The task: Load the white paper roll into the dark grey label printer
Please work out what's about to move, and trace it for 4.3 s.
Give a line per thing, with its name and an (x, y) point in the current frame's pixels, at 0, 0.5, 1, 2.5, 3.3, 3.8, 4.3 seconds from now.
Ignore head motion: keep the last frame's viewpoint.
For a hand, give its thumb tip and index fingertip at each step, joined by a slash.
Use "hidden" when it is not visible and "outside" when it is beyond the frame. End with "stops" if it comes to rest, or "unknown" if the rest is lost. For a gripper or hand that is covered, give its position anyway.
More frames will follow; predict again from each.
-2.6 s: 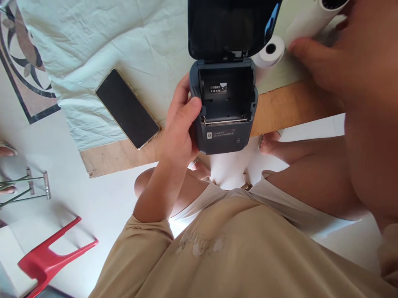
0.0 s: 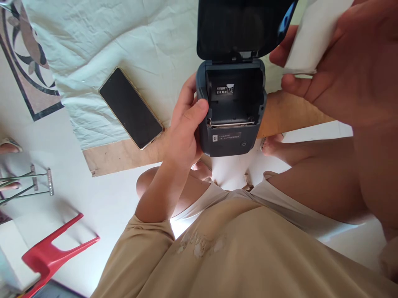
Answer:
white paper roll: (314, 35) (276, 64) (245, 88) (233, 145) (231, 145) (233, 146) (237, 142)
left hand: (202, 89)/(214, 77) (201, 87)/(215, 80) (203, 94)/(215, 79) (220, 124)/(202, 63) (219, 118)/(211, 71) (221, 121)/(208, 64) (184, 89)/(200, 53)

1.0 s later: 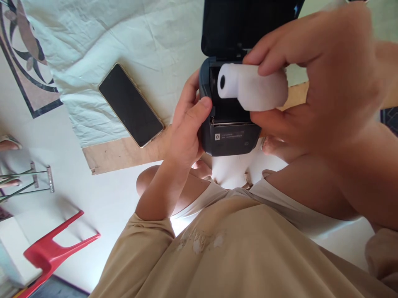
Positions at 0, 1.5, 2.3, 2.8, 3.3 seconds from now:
dark grey label printer: (232, 101) (236, 100) (235, 99) (235, 100) (237, 94)
white paper roll: (250, 84) (237, 143) (235, 143) (237, 144) (241, 140)
left hand: (206, 90)/(218, 75) (222, 122)/(204, 58) (222, 115)/(213, 67) (223, 118)/(210, 59) (185, 85)/(203, 48)
right hand: (254, 103)/(251, 73) (253, 121)/(252, 42) (248, 121)/(243, 50) (249, 124)/(243, 52) (257, 119)/(266, 23)

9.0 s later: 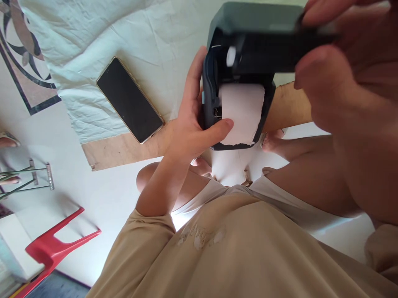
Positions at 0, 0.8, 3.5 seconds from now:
white paper roll: (242, 106) (237, 135) (234, 122)
left hand: (225, 132)/(203, 50) (215, 119)/(213, 62) (228, 97)/(218, 44)
right hand: (294, 85)/(275, 41) (252, 118)/(241, 42) (267, 85)/(242, 60)

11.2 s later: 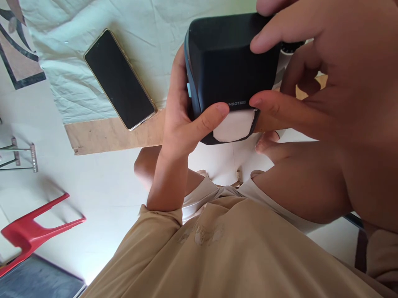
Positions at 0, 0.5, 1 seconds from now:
left hand: (211, 125)/(193, 47) (220, 117)/(193, 40) (170, 163)/(200, 39)

